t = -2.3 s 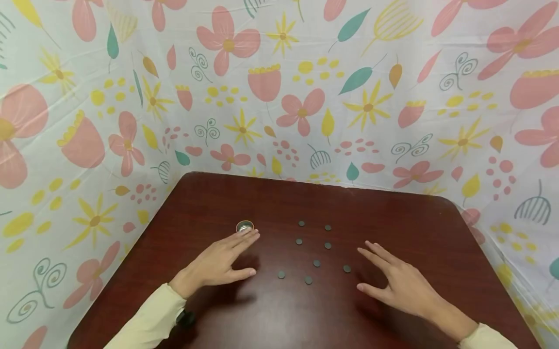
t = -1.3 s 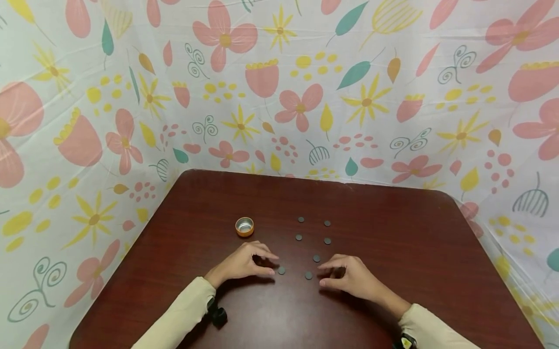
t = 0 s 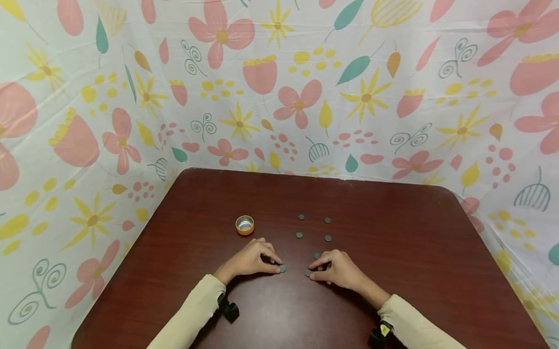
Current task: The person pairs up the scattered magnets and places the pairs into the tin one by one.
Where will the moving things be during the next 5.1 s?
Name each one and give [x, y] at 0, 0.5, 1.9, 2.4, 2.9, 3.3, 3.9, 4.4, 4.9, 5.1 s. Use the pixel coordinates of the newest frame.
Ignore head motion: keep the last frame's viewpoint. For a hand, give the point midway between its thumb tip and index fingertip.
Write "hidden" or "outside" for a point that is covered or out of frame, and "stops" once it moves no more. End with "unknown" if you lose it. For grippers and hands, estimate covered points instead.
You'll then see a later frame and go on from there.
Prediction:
gray disc magnet: [282, 269] [288, 270] [294, 270] stops
left hand: [291, 269] [297, 271] [287, 243] [257, 221] stops
right hand: [317, 274] [313, 271] [315, 264] [307, 263] [302, 270] stops

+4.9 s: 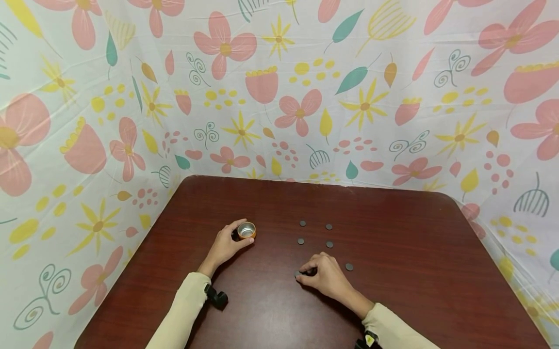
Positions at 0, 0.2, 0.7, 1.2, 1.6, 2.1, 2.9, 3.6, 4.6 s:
gray disc magnet: [296, 275] [296, 276] [296, 276] [297, 273] [297, 270] [291, 257] [261, 225] [246, 227] hidden
gray disc magnet: [300, 274] [300, 275] [299, 274] [299, 271] [300, 268] [293, 255] [263, 224] [249, 226] hidden
right hand: [306, 276] [306, 276] [306, 277] [306, 274] [307, 271] [300, 259] [270, 227] [255, 227] [266, 219]

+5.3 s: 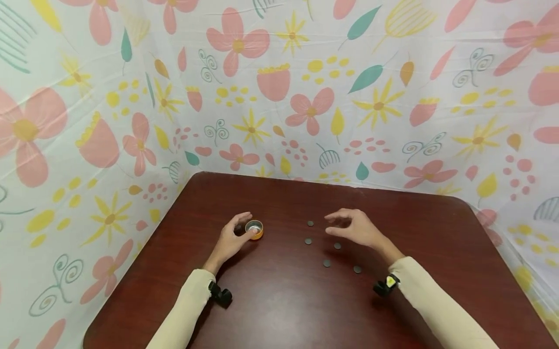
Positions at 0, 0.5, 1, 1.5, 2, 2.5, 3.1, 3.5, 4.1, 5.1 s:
gray disc magnet: [327, 263] [327, 263] [327, 263] [327, 263] [328, 263] [329, 264] [338, 267] stops
left hand: [263, 222] [301, 226] [328, 244] [335, 260] [337, 263] [337, 265] [347, 267] [350, 266] [341, 254] [268, 226]
right hand: [335, 226] [365, 244] [374, 256] [366, 267] [366, 271] [364, 270] [358, 270] [357, 270] [358, 264] [348, 268]

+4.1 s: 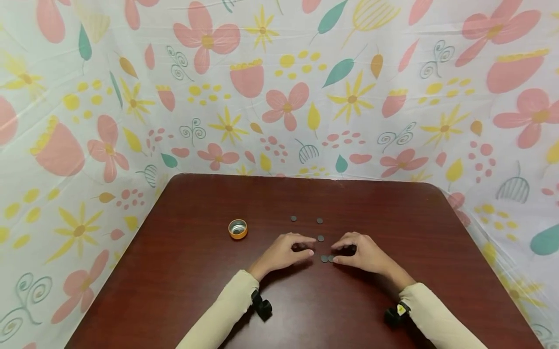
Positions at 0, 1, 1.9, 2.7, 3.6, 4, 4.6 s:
gray disc magnet: [324, 258] [324, 258] [326, 254] [329, 252] [319, 240] [299, 229] [254, 219]
gray disc magnet: [331, 259] [331, 258] [331, 254] [332, 251] [322, 239] [301, 228] [257, 219]
left hand: [323, 246] [251, 225] stops
right hand: [340, 254] [331, 259] [333, 257] [337, 255] [327, 242] [308, 232] [263, 221]

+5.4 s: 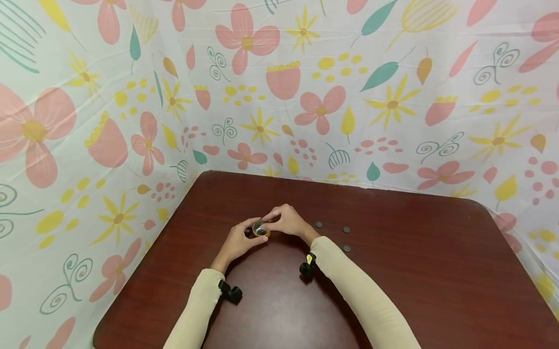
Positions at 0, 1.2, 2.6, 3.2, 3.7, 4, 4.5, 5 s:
gray disc magnet: [318, 243] [318, 243] [318, 243] [318, 243] [322, 245] [324, 245] [329, 246] [332, 247]
left hand: [274, 228] [277, 220] [327, 243] [328, 244] [332, 245] [334, 245] [338, 246] [342, 247]
right hand: [270, 225] [330, 221] [358, 250] [357, 250] [356, 249] [354, 249] [349, 248] [347, 249]

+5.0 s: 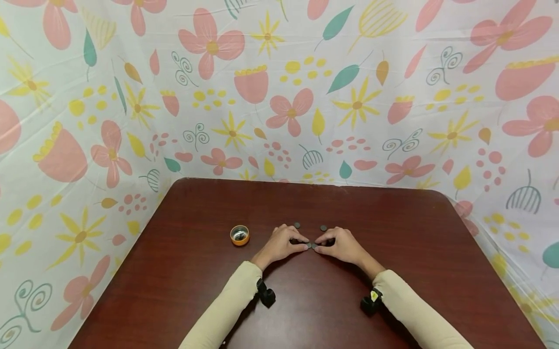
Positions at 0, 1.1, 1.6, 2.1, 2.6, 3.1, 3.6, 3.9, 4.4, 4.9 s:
gray disc magnet: [309, 245] [307, 243] [307, 243] [307, 244] [310, 242] [310, 241] [305, 238] [291, 231] [252, 227] [240, 228]
gray disc magnet: [314, 245] [312, 242] [312, 243] [311, 243] [313, 241] [313, 240] [308, 237] [293, 230] [255, 226] [243, 226]
left hand: [318, 245] [255, 226] [251, 231] stops
right hand: [323, 246] [315, 241] [315, 245] [315, 245] [318, 243] [319, 243] [314, 240] [300, 234] [263, 229] [252, 227]

